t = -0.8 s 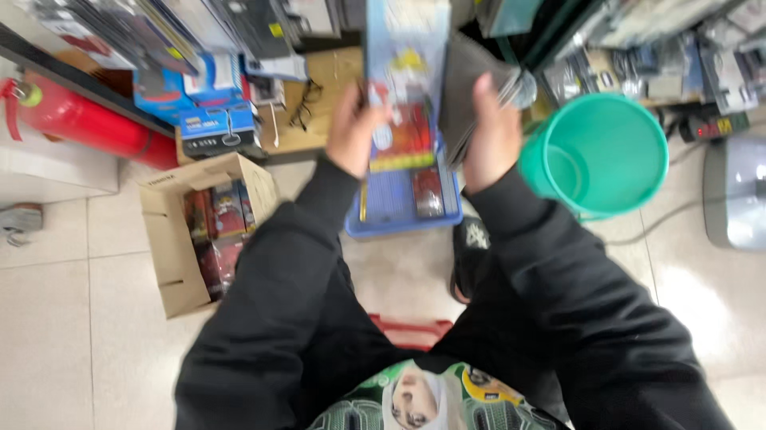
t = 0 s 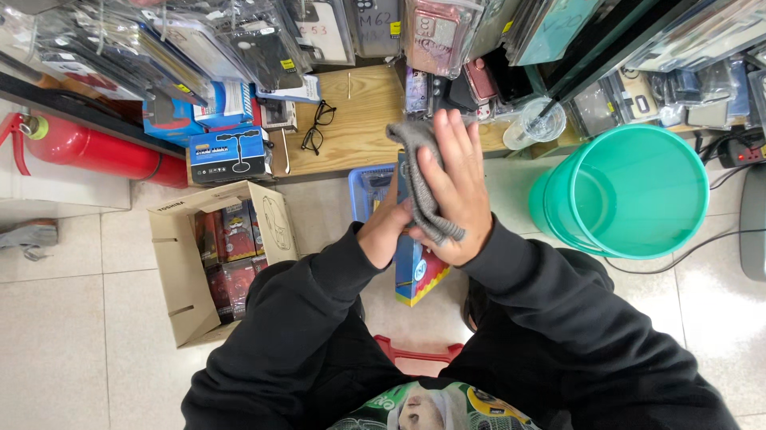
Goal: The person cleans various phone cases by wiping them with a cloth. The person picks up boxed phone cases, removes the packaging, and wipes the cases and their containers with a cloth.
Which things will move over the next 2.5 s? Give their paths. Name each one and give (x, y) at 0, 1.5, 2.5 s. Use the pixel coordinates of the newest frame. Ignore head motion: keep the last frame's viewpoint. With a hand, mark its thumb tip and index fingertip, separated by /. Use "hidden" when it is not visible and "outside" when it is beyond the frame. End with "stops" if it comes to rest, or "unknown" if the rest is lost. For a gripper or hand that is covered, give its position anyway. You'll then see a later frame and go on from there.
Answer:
blue illustrated phone case box: (415, 233) (308, 175) (372, 203)
gray cleaning cloth: (421, 179) (360, 260) (366, 252)
left hand: (416, 193)/(412, 139) (242, 147)/(268, 102) (295, 166)/(361, 135)
right hand: (409, 241)/(417, 152) (379, 314)/(345, 269) (370, 332)/(341, 273)

